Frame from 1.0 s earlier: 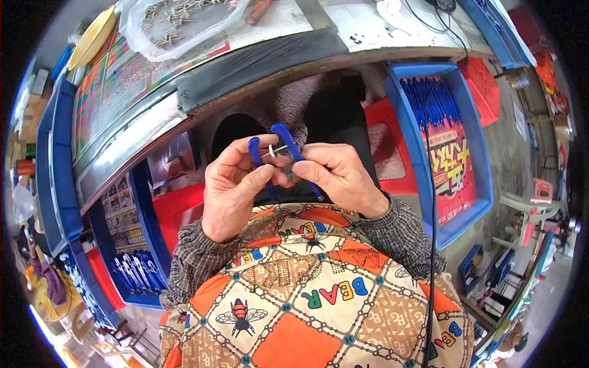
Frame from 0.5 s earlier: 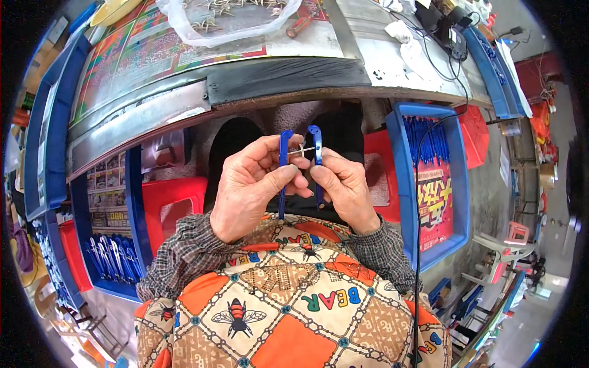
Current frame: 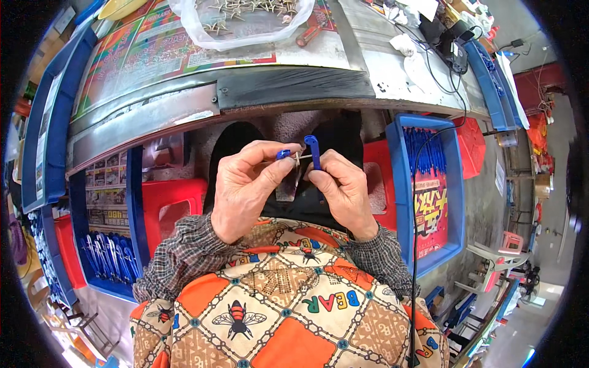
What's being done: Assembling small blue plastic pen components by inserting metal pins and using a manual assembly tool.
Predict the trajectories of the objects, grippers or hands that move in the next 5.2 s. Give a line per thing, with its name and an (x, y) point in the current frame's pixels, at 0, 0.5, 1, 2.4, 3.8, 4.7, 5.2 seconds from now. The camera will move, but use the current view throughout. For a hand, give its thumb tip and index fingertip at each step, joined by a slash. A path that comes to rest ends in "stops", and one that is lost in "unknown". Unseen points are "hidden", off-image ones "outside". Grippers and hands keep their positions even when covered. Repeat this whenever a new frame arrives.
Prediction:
blue plastic two-arm assembly with metal cross pin: (299, 157) (294, 156) (295, 159) (263, 97) (299, 92) (253, 98) (251, 100)
left hand: (290, 163)/(296, 150) (284, 157)/(286, 147) (274, 177)/(280, 154) (248, 120)/(243, 106) (283, 112)/(283, 102) (252, 114)/(245, 109) (249, 115)/(245, 106)
right hand: (310, 173)/(309, 171) (286, 190)/(301, 154) (298, 184)/(303, 146) (283, 119)/(280, 69) (309, 112)/(306, 70) (273, 116)/(268, 75) (272, 111)/(267, 77)

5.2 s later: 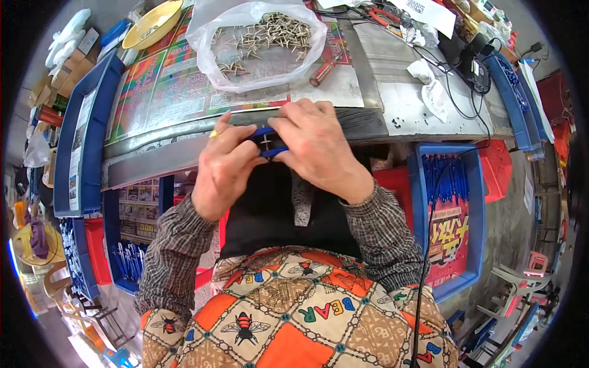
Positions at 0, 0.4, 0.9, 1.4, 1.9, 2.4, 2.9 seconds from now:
blue plastic two-arm assembly with metal cross pin: (268, 143) (285, 139) (286, 139) (294, 142) (297, 139) (293, 139) (292, 141)
left hand: (266, 156)/(261, 149) (277, 154)/(272, 148) (278, 152)/(273, 146) (282, 154)/(278, 148) (289, 152)/(284, 147) (282, 151)/(279, 139) (281, 149)/(275, 147)
right hand: (288, 152)/(281, 121) (298, 152)/(296, 123) (300, 152)/(295, 121) (303, 153)/(302, 126) (309, 152)/(309, 128) (303, 154)/(302, 128) (302, 154)/(302, 129)

